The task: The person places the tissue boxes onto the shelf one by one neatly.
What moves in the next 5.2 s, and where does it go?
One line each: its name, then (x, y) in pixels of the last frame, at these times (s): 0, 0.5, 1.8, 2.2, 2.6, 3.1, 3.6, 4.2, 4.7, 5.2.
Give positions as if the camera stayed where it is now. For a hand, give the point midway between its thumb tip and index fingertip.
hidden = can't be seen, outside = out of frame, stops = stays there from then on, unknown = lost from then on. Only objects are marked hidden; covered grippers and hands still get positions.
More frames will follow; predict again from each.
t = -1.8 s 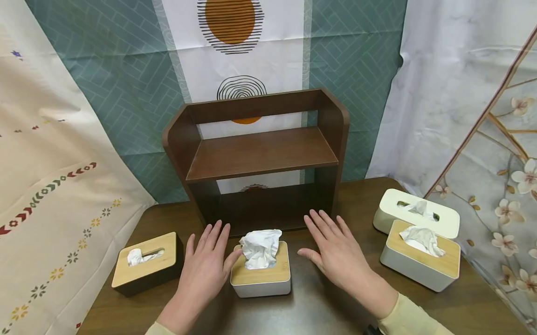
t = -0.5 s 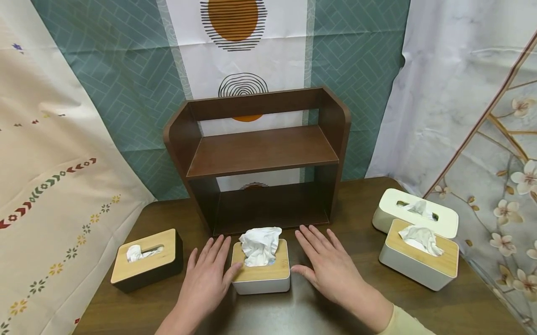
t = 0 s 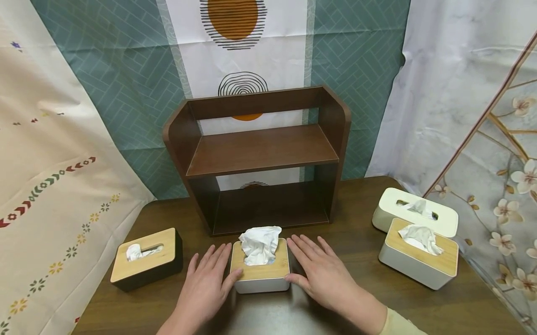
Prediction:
small white tissue box with bamboo lid: (261, 263) (261, 263) (263, 264) (266, 257) (274, 247) (284, 233) (290, 223) (295, 212) (298, 207) (300, 204)
left hand: (235, 258) (236, 263) (242, 267) (246, 262) (253, 251) (263, 238) (271, 226) (278, 217) (282, 212) (284, 206)
right hand: (284, 259) (278, 265) (279, 266) (282, 259) (290, 249) (301, 236) (307, 223) (311, 212) (314, 207) (314, 203)

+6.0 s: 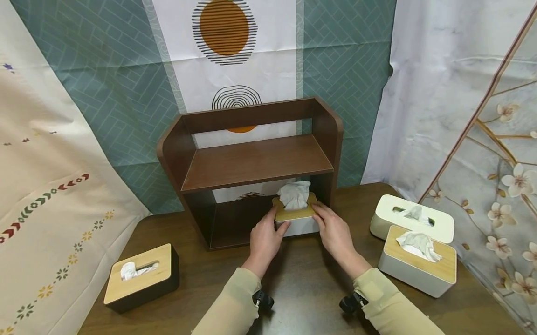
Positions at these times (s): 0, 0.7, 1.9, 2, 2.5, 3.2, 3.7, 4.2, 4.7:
left hand: (282, 213) (282, 214) (272, 220) (271, 221) (258, 230) (227, 241) (196, 251) (171, 257) (146, 263)
right hand: (310, 211) (310, 212) (302, 219) (300, 221) (285, 228) (255, 239) (237, 243) (217, 251) (202, 258)

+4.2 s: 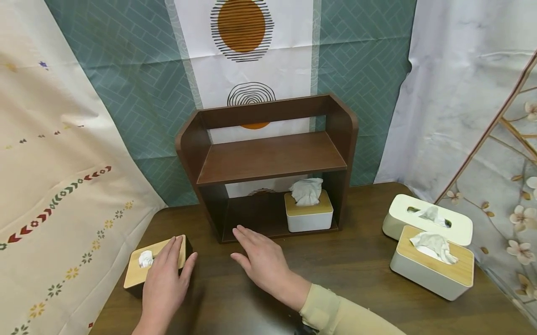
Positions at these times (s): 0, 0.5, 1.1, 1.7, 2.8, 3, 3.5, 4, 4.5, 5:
black tissue box with bamboo lid: (157, 265) (157, 265) (157, 265) (157, 265) (159, 264) (160, 264) (161, 265) (165, 265) (170, 267) (176, 268)
left hand: (186, 247) (163, 252) (132, 259) (125, 267) (126, 272) (127, 273) (129, 275) (134, 276) (139, 277) (147, 279)
right hand: (230, 243) (215, 250) (203, 257) (189, 266) (175, 274) (175, 274) (178, 273) (185, 279) (192, 283) (199, 286)

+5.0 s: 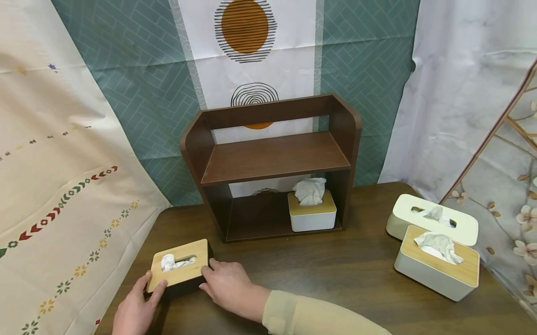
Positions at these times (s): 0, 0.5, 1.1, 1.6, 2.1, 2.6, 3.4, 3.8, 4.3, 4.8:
black tissue box with bamboo lid: (180, 266) (186, 267) (197, 267) (208, 265) (219, 264) (227, 262) (238, 260) (244, 257) (252, 246) (256, 233)
left hand: (152, 277) (159, 278) (170, 277) (183, 275) (195, 275) (203, 273) (216, 272) (222, 270) (230, 259) (236, 245)
right hand: (203, 284) (211, 285) (220, 285) (227, 280) (238, 275) (244, 271) (256, 268) (262, 265) (271, 256) (274, 242)

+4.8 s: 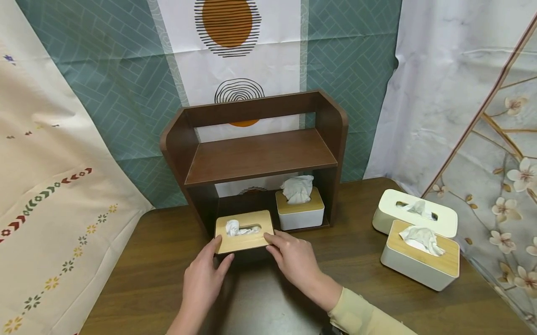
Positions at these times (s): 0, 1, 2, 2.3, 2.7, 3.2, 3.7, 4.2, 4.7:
black tissue box with bamboo lid: (244, 234) (242, 217) stops
left hand: (224, 247) (222, 229) (225, 225) (225, 225) (225, 226) (225, 226) (227, 228) (231, 230) (248, 227)
right hand: (263, 242) (258, 222) (258, 223) (257, 223) (257, 223) (257, 224) (256, 225) (261, 232) (276, 237)

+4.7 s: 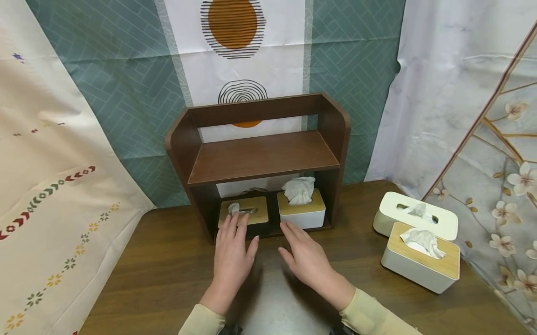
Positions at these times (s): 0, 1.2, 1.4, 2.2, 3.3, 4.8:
left hand: (250, 227) (294, 231) (300, 232) (329, 234) (358, 236) (390, 241)
right hand: (278, 237) (328, 240) (339, 241) (378, 241) (420, 243) (443, 254)

